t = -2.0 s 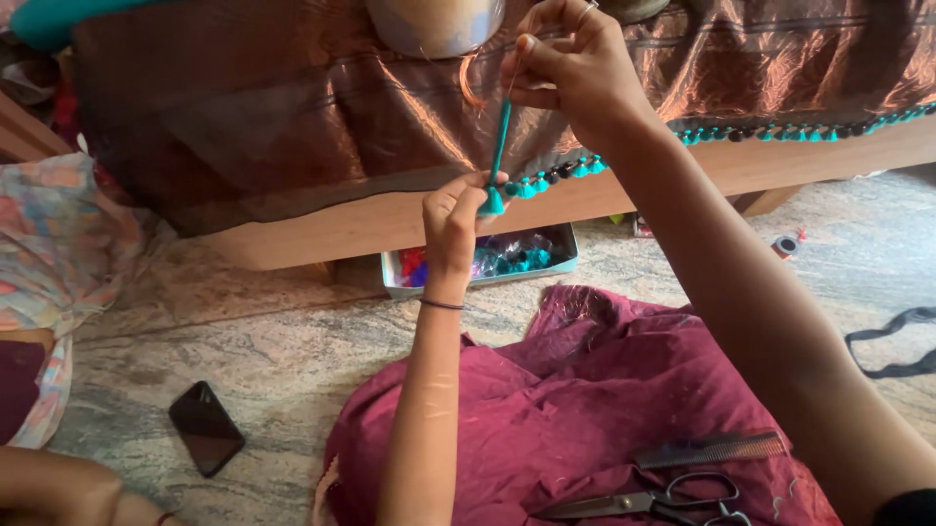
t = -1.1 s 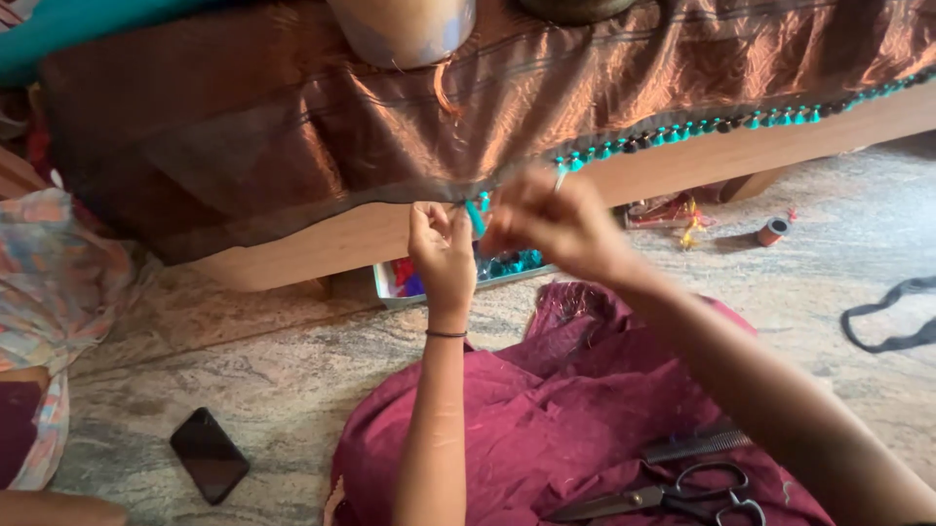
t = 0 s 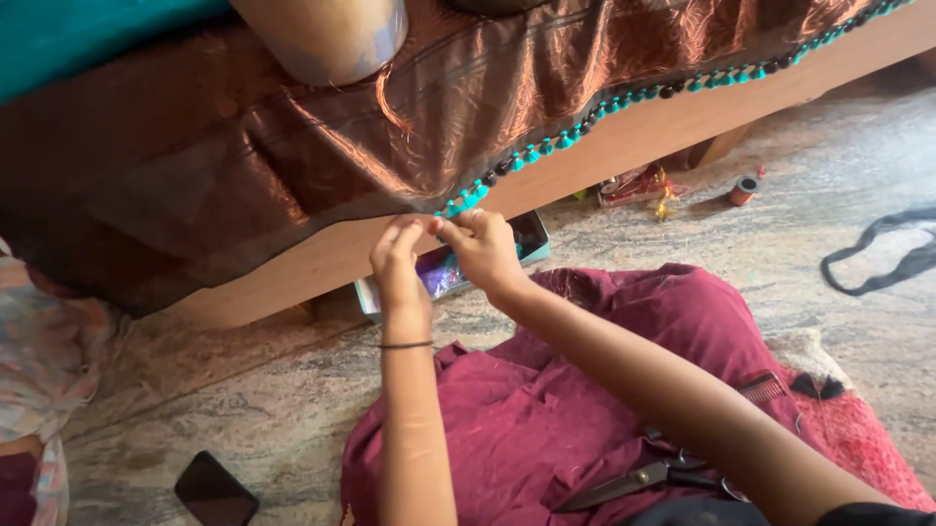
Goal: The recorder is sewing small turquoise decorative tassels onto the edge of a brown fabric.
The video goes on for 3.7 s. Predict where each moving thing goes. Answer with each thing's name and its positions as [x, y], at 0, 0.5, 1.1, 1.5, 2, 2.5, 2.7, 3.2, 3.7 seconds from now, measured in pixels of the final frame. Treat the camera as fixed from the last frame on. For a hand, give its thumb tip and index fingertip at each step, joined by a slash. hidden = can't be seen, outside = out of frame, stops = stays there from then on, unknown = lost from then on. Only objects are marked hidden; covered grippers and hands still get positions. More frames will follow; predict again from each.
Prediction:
turquoise thread bundle: [443, 219] [455, 233] [442, 235] [447, 247] [448, 241] [450, 239] [440, 243] [441, 248] [439, 228]
dark comb: [758, 390] [758, 390] [617, 304] [471, 215] [555, 183] [531, 232] [515, 254] [580, 434] [580, 434]
left hand: [410, 229]/[408, 207] [441, 206]/[446, 214] [429, 207]/[436, 207] [428, 217]/[433, 215] [431, 215]/[438, 215] [438, 219]/[449, 235] [434, 220]/[437, 243] [441, 243]/[453, 243] [414, 244]/[419, 220]
right hand: [434, 223]/[451, 243] [471, 255]/[469, 232] [631, 355]/[610, 347] [480, 232]/[459, 211] [517, 233]/[489, 221] [499, 220]/[484, 217] [496, 247]/[479, 244] [508, 327]/[495, 323] [436, 239]/[427, 253]

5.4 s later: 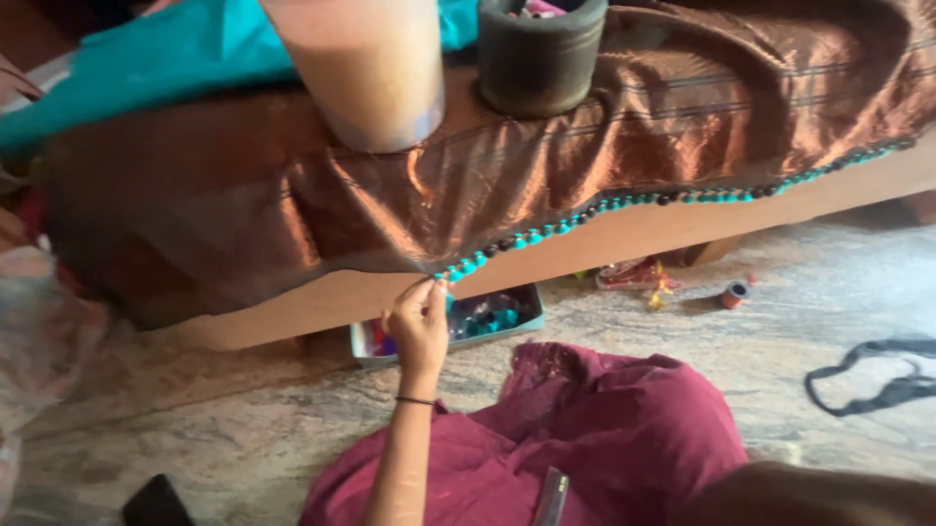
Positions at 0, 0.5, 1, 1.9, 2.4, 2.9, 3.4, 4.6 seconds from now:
turquoise thread bundle: [448, 298] [441, 297] [436, 302] [423, 310] [429, 311] [431, 318] [434, 311] [431, 283]
thin copper thread: hidden hidden hidden hidden outside [850, 489] hidden [420, 253]
left hand: [441, 284]/[447, 286] [434, 288]/[439, 290] [432, 292]/[437, 291] [416, 290]/[417, 286] [422, 294]/[427, 294] [422, 299]/[427, 300] [428, 291]/[427, 289] [433, 289]/[436, 286]

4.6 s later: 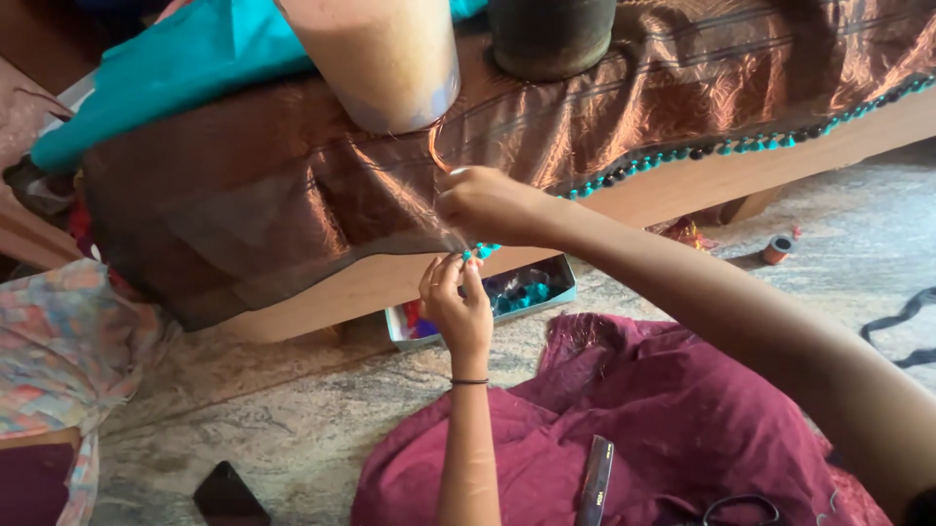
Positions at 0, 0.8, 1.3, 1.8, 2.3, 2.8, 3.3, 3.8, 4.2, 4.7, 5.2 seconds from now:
turquoise thread bundle: [468, 259] [475, 284] [457, 284] [470, 272] [460, 258] [468, 274] [451, 283] [464, 276] [462, 258] [470, 264] [473, 264]
thin copper thread: [455, 228] [475, 266] [476, 265] [477, 264] [448, 244] [465, 256] [461, 255] [458, 255] [467, 252] [456, 246] [463, 243]
left hand: [471, 264]/[473, 261] [467, 267]/[471, 265] [465, 261]/[461, 259] [466, 263]/[469, 263] [467, 260]/[467, 258] [457, 258]/[460, 255] [457, 255]/[452, 256] [455, 260]/[460, 260] [470, 260]/[463, 258] [443, 247]/[442, 240] [453, 262]/[453, 254]
right hand: [454, 227]/[451, 226] [478, 270]/[472, 260] [443, 249]/[436, 238] [474, 266]/[471, 257] [451, 239]/[436, 233] [470, 257]/[464, 251] [472, 267]/[455, 257] [469, 244]/[473, 243] [472, 243]/[469, 246] [480, 230]/[473, 238] [476, 233]/[470, 236]

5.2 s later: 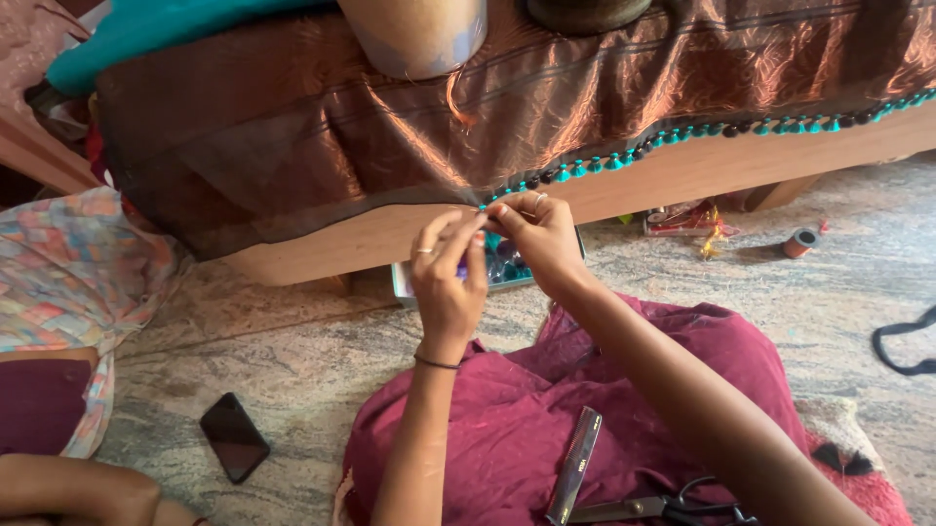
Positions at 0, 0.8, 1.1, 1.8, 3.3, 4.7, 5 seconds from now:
thin copper thread: [484, 215] [487, 215] [484, 211] [486, 215] [481, 208] [489, 189] [481, 194]
left hand: [471, 233]/[472, 225] [483, 215]/[484, 215] [477, 216]/[475, 213] [474, 206]/[473, 203] [470, 209]/[468, 208] [478, 184]/[488, 214] [472, 195]/[483, 220]
right hand: [498, 205]/[491, 208] [495, 217]/[498, 220] [494, 214]/[492, 205] [503, 220]/[505, 221] [496, 207]/[495, 203] [506, 180]/[507, 183] [503, 194]/[505, 197]

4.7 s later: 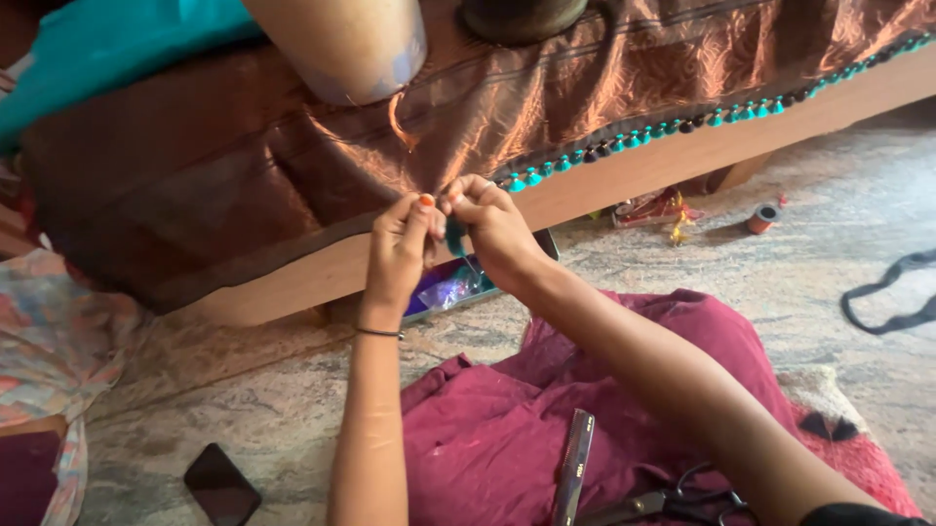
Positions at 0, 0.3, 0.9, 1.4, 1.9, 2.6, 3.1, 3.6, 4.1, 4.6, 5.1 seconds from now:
turquoise thread bundle: [455, 238] [449, 243] [449, 220] [447, 221] [441, 225] [442, 220] [439, 222] [441, 226] [444, 235] stops
large black-handled scissors: [664, 501] [664, 501] [664, 501] [672, 491] [679, 468] [581, 290] [591, 295] [581, 296] [580, 297] [569, 290] [564, 289]
left hand: [424, 200]/[439, 228] [421, 211]/[435, 234] [464, 229]/[428, 204] [449, 218]/[425, 218] [420, 211]/[420, 212] [422, 228]/[423, 228] [415, 220]/[418, 221] [410, 222]/[406, 217] [419, 228]/[400, 226] [419, 231]/[406, 230] [418, 231]/[405, 233]
right hand: [453, 192]/[454, 195] [452, 206]/[455, 209] [686, 488]/[680, 472] [745, 516]/[720, 489] [732, 508]/[704, 456] [595, 329]/[604, 334] [604, 330]/[611, 336] [599, 331]/[605, 335] [597, 336]/[607, 338] [585, 328]/[596, 331] [579, 324]/[596, 327]

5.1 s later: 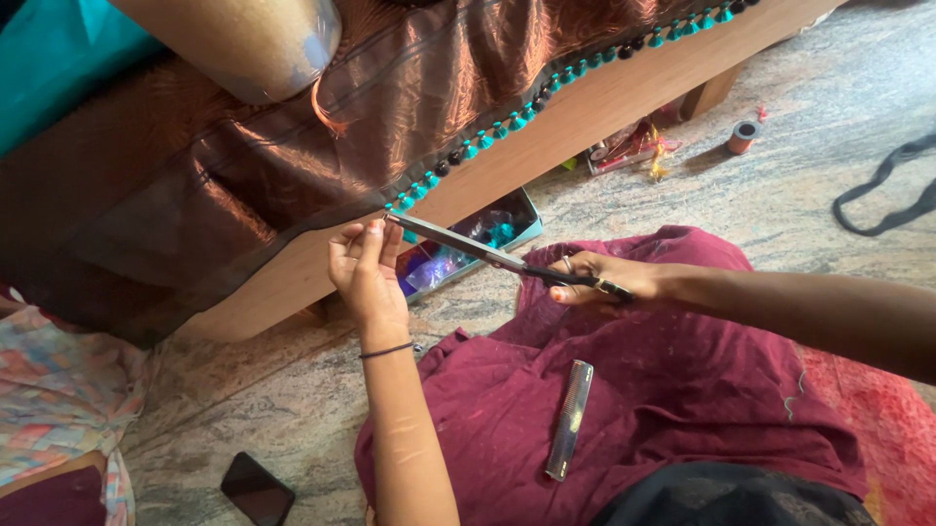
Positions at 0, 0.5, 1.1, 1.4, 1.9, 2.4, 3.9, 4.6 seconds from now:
turquoise thread bundle: [405, 232] [409, 229] [405, 215] [403, 215] [415, 238] [406, 245] [420, 253] [433, 269]
large black-handled scissors: [521, 266] [519, 264] [524, 261] [534, 234] [544, 213] [539, 190] [517, 203] [668, 439]
left hand: [374, 226]/[361, 230] [376, 228]/[365, 224] [382, 226]/[372, 218] [389, 211]/[387, 206] [399, 220]/[419, 225] [395, 229]/[416, 226] [405, 232]/[420, 231] [414, 255]/[428, 251]
right hand: [553, 296]/[573, 295] [549, 293]/[569, 292] [553, 291]/[569, 290] [566, 266]/[581, 269] [587, 252]/[600, 215] [579, 237]/[584, 190] [563, 247]/[577, 197] [719, 455]/[689, 417]

